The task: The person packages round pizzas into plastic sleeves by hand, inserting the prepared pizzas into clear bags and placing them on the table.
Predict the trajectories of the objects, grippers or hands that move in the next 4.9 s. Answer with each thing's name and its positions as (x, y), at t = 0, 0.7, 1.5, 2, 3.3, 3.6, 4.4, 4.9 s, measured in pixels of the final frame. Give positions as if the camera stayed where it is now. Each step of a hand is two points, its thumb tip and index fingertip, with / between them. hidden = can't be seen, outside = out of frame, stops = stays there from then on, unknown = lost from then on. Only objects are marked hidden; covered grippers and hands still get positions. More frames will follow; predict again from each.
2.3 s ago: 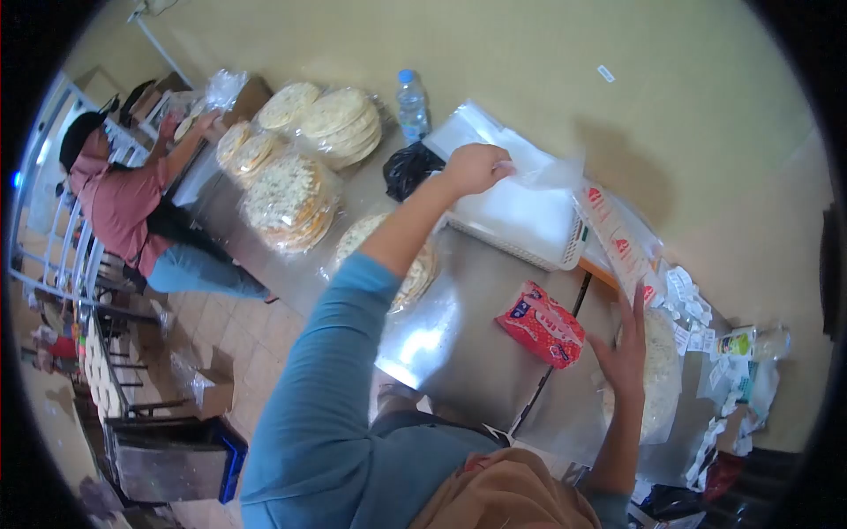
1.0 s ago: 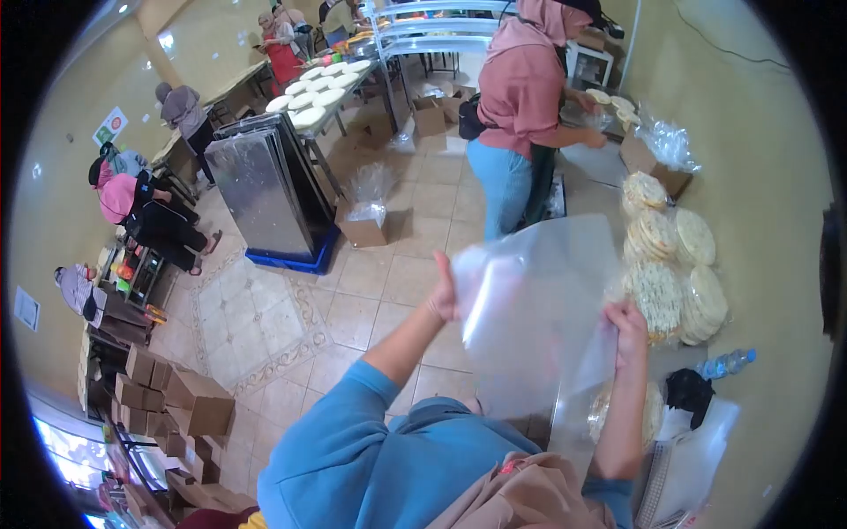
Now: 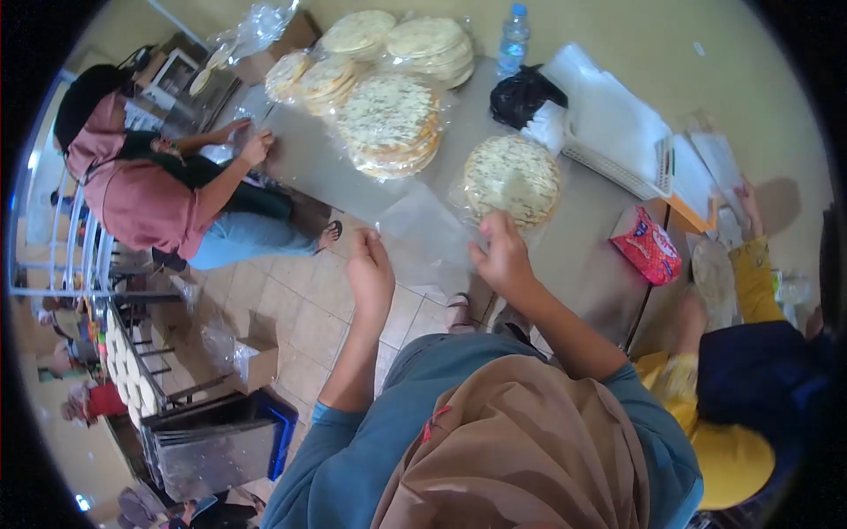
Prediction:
clear plastic bag: (426, 241) (437, 239) (502, 101) (552, 180) (513, 169) (508, 196) (517, 197) (518, 198)
round cheese-topped pizza: (511, 181) (511, 181) (515, 180) (595, 281) (515, 239) (518, 231) (519, 202) (517, 200)
left hand: (387, 235)/(389, 237) (409, 249)/(401, 250) (460, 74)/(469, 58) (551, 168)/(563, 161) (532, 222)/(567, 213) (474, 200)/(460, 194) (492, 244)/(488, 250) (557, 214)/(550, 221)
right hand: (468, 243)/(466, 240) (418, 290)/(411, 276) (546, 189)/(546, 181) (640, 288)/(623, 260) (556, 224)/(545, 203) (556, 229)/(544, 210) (564, 221)/(550, 205) (580, 254)/(595, 228)

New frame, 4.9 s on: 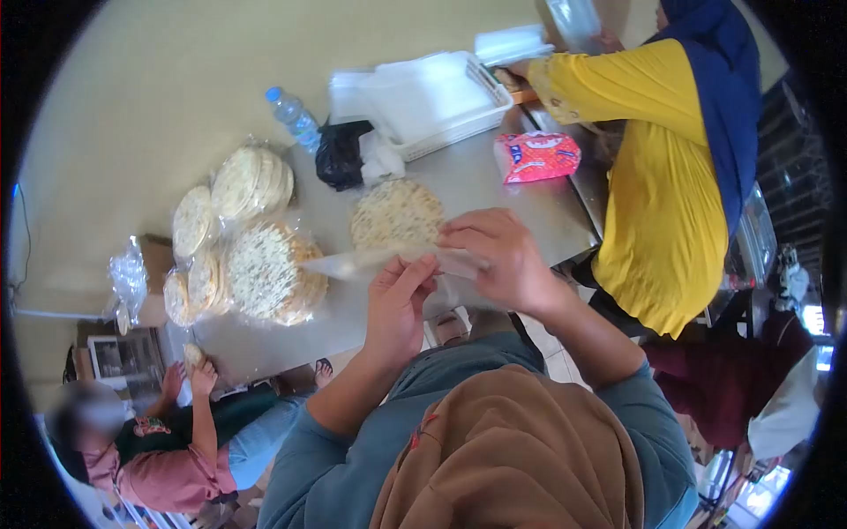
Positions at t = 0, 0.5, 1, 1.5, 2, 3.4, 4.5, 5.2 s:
clear plastic bag: (390, 262) (513, 198) stops
round cheese-topped pizza: (394, 259) (509, 198) stops
clear plastic bag: hidden hidden (427, 94) (467, 72) (485, 179) (453, 242) (339, 210) (415, 233)
left hand: (421, 255)/(423, 261) (469, 209)/(463, 218) (426, 125)/(420, 117) (504, 100)/(493, 112) (416, 166)/(443, 169) (455, 252)/(455, 243) (289, 207)/(286, 196) (413, 220)/(417, 212)
right hand: (468, 257)/(457, 231) (536, 284)/(528, 266) (545, 248)/(542, 229) (527, 133)/(521, 88) (541, 159)/(541, 151) (463, 260)/(453, 249) (417, 218)/(422, 214) unknown

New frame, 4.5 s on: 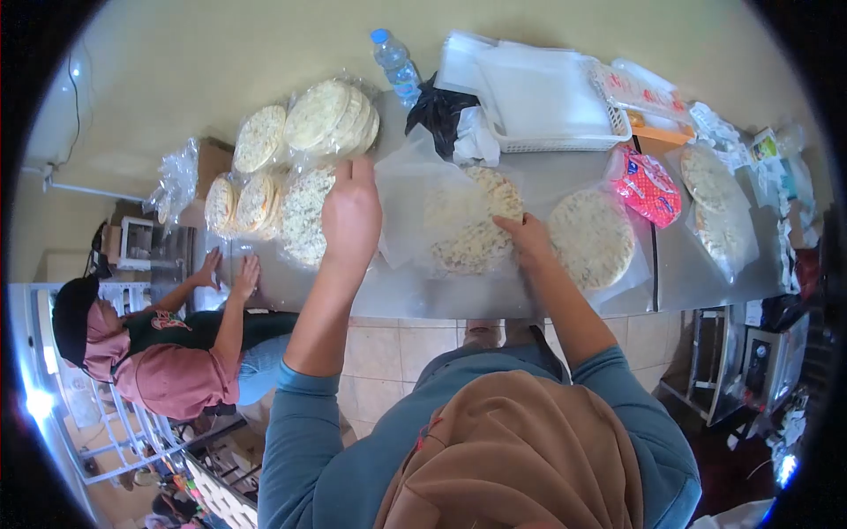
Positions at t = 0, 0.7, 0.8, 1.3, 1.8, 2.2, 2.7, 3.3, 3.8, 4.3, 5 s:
clear plastic bag: (421, 198) (485, 239) (484, 241) (478, 230) (470, 245) (473, 246) (480, 242) (434, 258) (569, 245) (579, 246) (718, 207)
round cheese-topped pizza: (472, 220) hidden hidden hidden hidden hidden hidden (438, 257) (573, 236) (581, 241) (713, 199)
left hand: (367, 177)/(366, 164) (494, 230)/(501, 223) (503, 232)/(512, 223) (507, 235)/(534, 212) (503, 261)/(511, 234) (451, 259)/(443, 263) (464, 290)/(465, 297) (432, 280)/(433, 288) (536, 265)/(548, 267) (563, 302)/(559, 308) (706, 230)/(705, 221)

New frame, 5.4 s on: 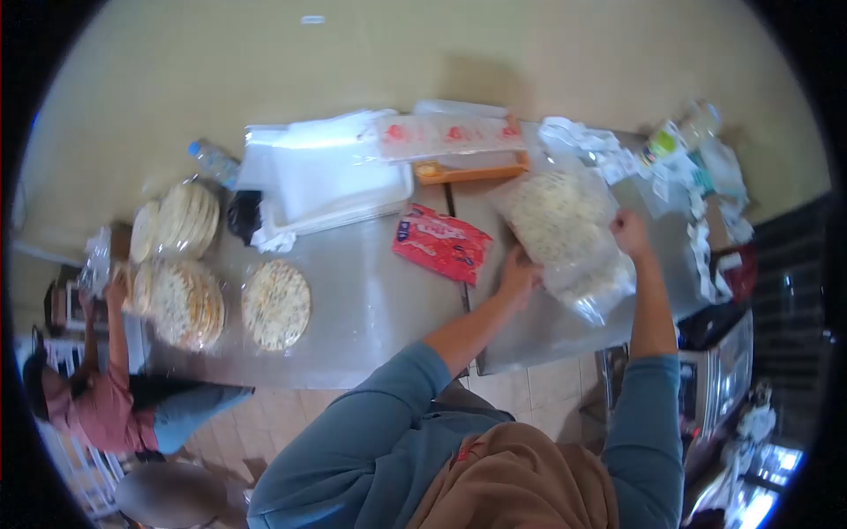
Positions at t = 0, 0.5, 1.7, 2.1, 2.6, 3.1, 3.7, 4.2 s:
round cheese-topped pizza: (556, 216) (536, 208) stops
clear plastic bag: hidden (338, 171) (183, 346) (200, 326) (343, 412) (364, 429) (347, 356) (207, 389)
left hand: (540, 263)/(527, 248) (328, 205)/(324, 187) (120, 325)/(169, 294) (188, 384)/(215, 337) (304, 349)/(307, 352) (399, 400)/(385, 399) (372, 416)/(380, 399) (174, 378)/(174, 374)
right hand: (614, 222)/(618, 222) (573, 267)/(572, 269) (182, 279)/(192, 280) (214, 262)/(215, 264) (367, 375)/(381, 372) (409, 420)/(410, 420) (331, 366)/(319, 339) (291, 305)/(291, 311)

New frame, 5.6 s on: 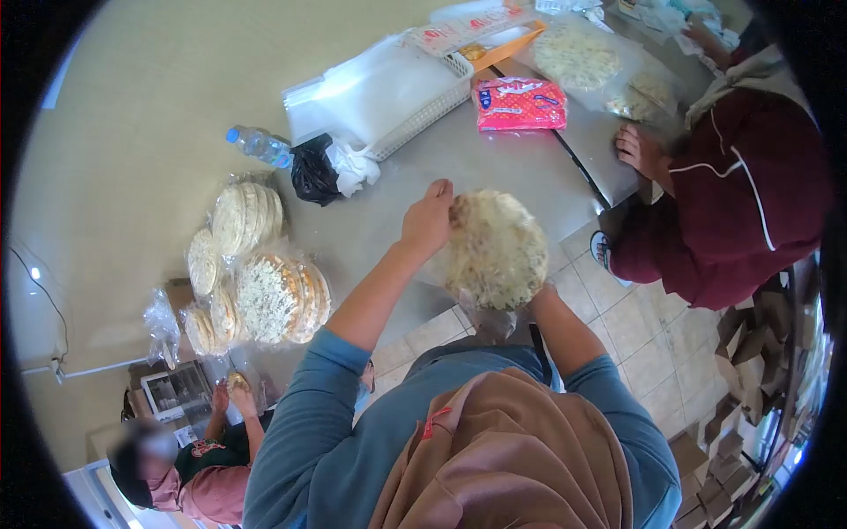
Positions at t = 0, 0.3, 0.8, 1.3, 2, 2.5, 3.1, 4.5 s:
clear plastic bag: (443, 251) (417, 246) (421, 244) (427, 240) (533, 164) (580, 51) (571, 51) (571, 51)
round cheese-topped pizza: (496, 250) (462, 264) (445, 240) (429, 235) (536, 162) (574, 48) (567, 49) (567, 49)
clear plastic bag: hidden hidden hidden hidden hidden (385, 79) (412, 80) (507, 271)
left hand: (441, 214)/(446, 188) (442, 233)/(444, 206) (400, 271)/(404, 284) (425, 279)/(431, 290) (453, 115)/(467, 131) (405, 103)/(402, 100) (383, 68)/(364, 77) (496, 265)/(481, 278)
right hand: (509, 234)/(490, 224) (467, 233)/(448, 226) (455, 221)/(438, 214) (468, 220)/(463, 209) (538, 96)/(526, 86) (584, 80)/(581, 72) (611, 168)/(617, 121) (516, 246)/(516, 254)

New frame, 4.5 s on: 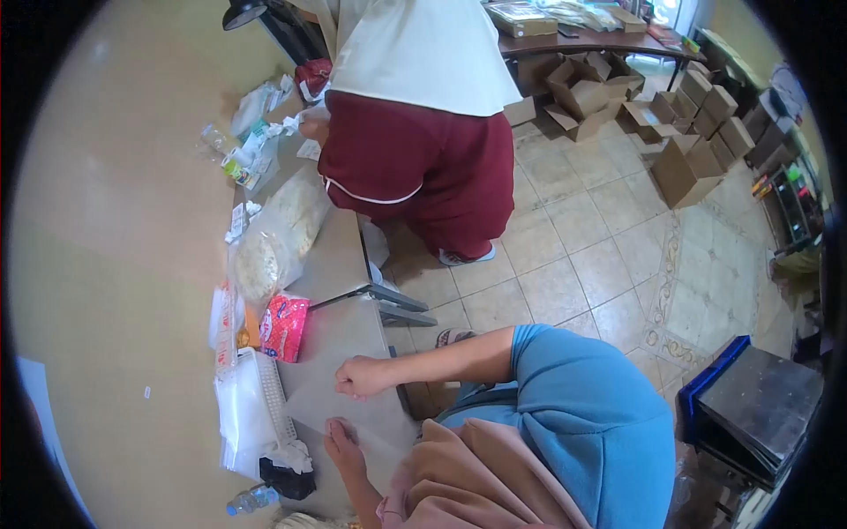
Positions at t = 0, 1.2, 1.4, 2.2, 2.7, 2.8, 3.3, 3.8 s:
clear plastic bag: (347, 413) (346, 352) (346, 396) (319, 483) outside outside outside outside
left hand: (340, 418)/(351, 429) (349, 410)/(342, 409) (335, 414)/(338, 425) (315, 471)/(307, 472) outside outside outside outside
right hand: (333, 399)/(348, 397) (324, 396)/(337, 399) (330, 417)/(340, 405) (357, 477)/(342, 488) outside outside outside outside

